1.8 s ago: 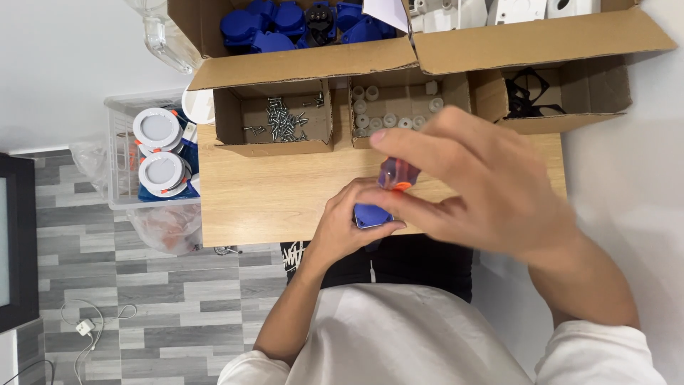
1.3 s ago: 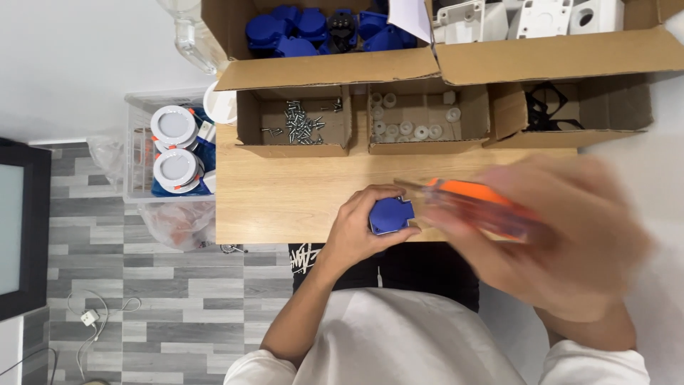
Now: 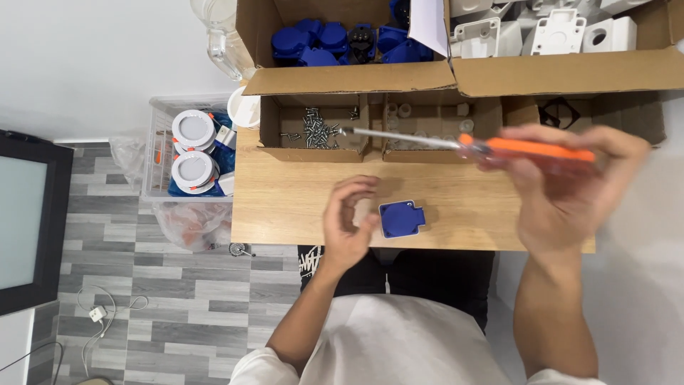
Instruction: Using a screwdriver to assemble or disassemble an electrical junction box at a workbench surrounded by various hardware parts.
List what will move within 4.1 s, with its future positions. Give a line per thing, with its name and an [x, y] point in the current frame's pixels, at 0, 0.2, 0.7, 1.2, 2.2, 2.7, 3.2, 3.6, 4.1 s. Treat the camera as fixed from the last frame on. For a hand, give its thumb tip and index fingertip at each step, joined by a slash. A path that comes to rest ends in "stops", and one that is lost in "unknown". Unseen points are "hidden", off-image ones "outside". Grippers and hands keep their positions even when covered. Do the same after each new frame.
orange-handled screwdriver: [476, 148] [496, 195] [483, 217] [487, 222] [541, 231] [480, 229] [471, 218] [473, 231] [487, 257]
small metal screw: [343, 130] [354, 179] [358, 202] [361, 206] [430, 231] [426, 224] hidden hidden hidden
left hand: [377, 213]/[370, 187] [346, 201]/[338, 169] [360, 210]/[357, 198] [362, 212]/[360, 204] [404, 234]/[422, 214] [415, 237]/[417, 211] stops
right hand: [520, 153]/[574, 144] [568, 210]/[604, 195] [546, 232]/[576, 218] [545, 240]/[587, 227] [577, 252]/[630, 200] [442, 254]/[487, 215] [462, 229]/[455, 178] [439, 246]/[463, 193] [498, 261]/[444, 228]

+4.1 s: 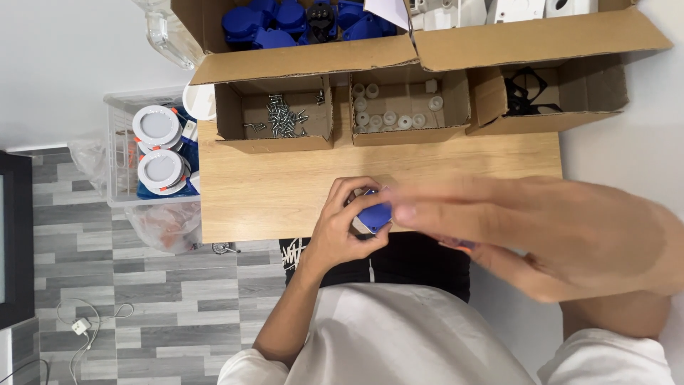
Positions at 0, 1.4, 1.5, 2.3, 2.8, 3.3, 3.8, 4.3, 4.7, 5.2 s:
orange-handled screwdriver: [454, 242] [434, 218] [429, 219] [429, 211] [433, 211] [425, 201] [430, 222] [434, 198] [445, 235] [416, 226]
right hand: [467, 243]/[406, 216] [401, 247]/[420, 192] [385, 249]/[410, 184] [403, 231]/[418, 177] [477, 216]/[415, 189] [388, 223]/[405, 166] [472, 222]/[391, 207] [381, 216]/[414, 168] [467, 238]/[401, 219] [399, 231]/[400, 199]

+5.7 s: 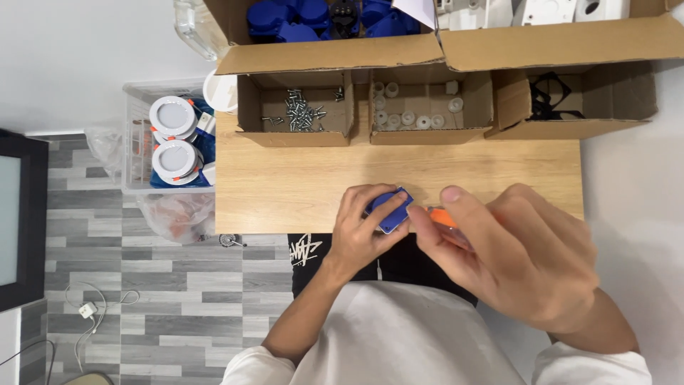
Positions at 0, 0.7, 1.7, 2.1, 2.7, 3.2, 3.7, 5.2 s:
orange-handled screwdriver: [445, 220] [506, 217] [347, 92] [371, 104] [471, 216] [455, 272] [456, 296] [464, 274]
small metal screw: hidden hidden hidden [290, 92] [324, 181] [338, 252] [348, 284] hidden
left hand: [411, 215]/[403, 195] [413, 211]/[398, 196] [406, 220]/[391, 183] [407, 226]/[389, 185] [324, 212]/[317, 177] [337, 247]/[335, 240] [353, 282]/[346, 278] [390, 235]/[395, 211]
right hand: [417, 209]/[451, 189] [544, 228]/[564, 216] [350, 98]/[368, 96] [385, 114]/[414, 114] [512, 239]/[573, 242] [491, 291]/[536, 290] [498, 315]/[514, 311] [486, 273]/[522, 258]

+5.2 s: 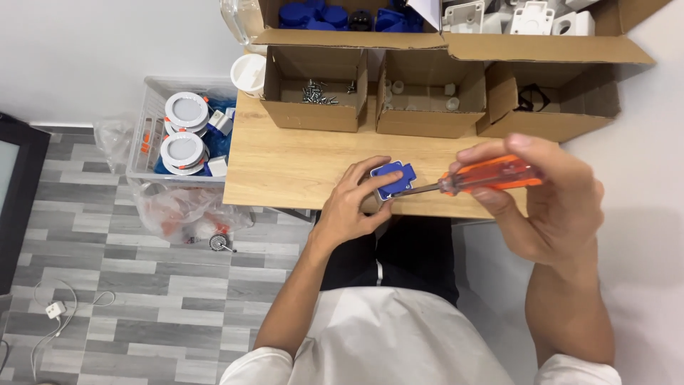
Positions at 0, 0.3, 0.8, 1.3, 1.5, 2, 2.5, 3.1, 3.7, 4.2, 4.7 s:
orange-handled screwdriver: [465, 180] [432, 179] [420, 180] [426, 178] [430, 185] [426, 174] [420, 174] [417, 171] [428, 186] [432, 180] [424, 180]
right hand: [483, 186]/[513, 146] [434, 190]/[445, 147] [390, 195]/[400, 144] [392, 195]/[415, 146] [381, 202]/[414, 154] [426, 192]/[410, 141] [373, 195]/[404, 131] [394, 179]/[402, 135] [446, 197]/[402, 164] [387, 208]/[413, 148] [414, 201]/[402, 153]

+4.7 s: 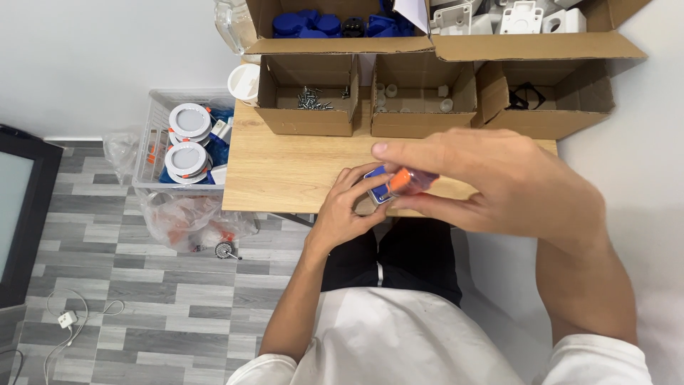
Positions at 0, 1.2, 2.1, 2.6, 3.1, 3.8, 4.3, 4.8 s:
orange-handled screwdriver: [404, 181] [407, 177] [400, 185] [402, 176] [398, 179] [413, 170] [426, 184] [435, 97]
right hand: [397, 202]/[380, 155] [371, 193]/[391, 157] [374, 203]/[375, 156] [401, 195]/[390, 152] [416, 186]/[383, 153] [374, 194]/[407, 143] [404, 178]/[430, 161] [457, 115]/[532, 99]

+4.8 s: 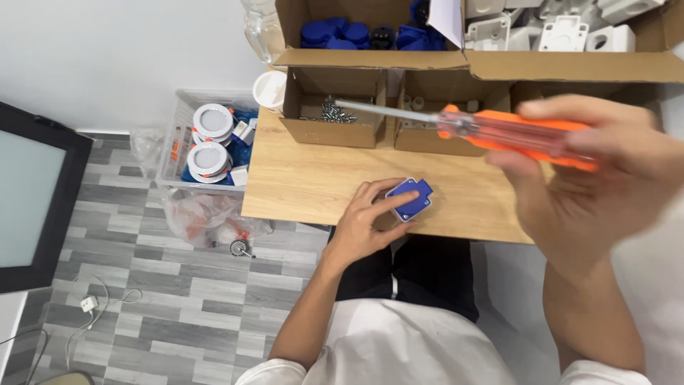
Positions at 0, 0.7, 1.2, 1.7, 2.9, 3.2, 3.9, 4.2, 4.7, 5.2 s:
orange-handled screwdriver: [470, 126] [373, 94] [416, 111] [467, 232] [466, 257] [462, 254] [462, 263] [425, 276] [356, 266] [334, 185]
small metal screw: hidden [325, 87] [325, 89] [355, 199] [354, 227] [351, 225] [362, 257] [364, 252] [369, 242] [377, 223]
left hand: [415, 225]/[416, 194] [415, 221]/[416, 191] [417, 232]/[415, 197] [342, 218]/[337, 183] [348, 229]/[352, 215] [351, 229]/[355, 220] [360, 257]/[362, 254] [387, 300]/[388, 255] [364, 282]/[366, 239] [359, 206]/[320, 138]
right hand: [493, 146]/[581, 138] [379, 105]/[383, 93] [433, 126]/[454, 113] [516, 259]/[538, 250] [513, 280]/[537, 275] [510, 277]/[534, 272] [509, 277]/[538, 269] [425, 283]/[444, 246] [393, 230]/[419, 177] [398, 228]/[412, 175]

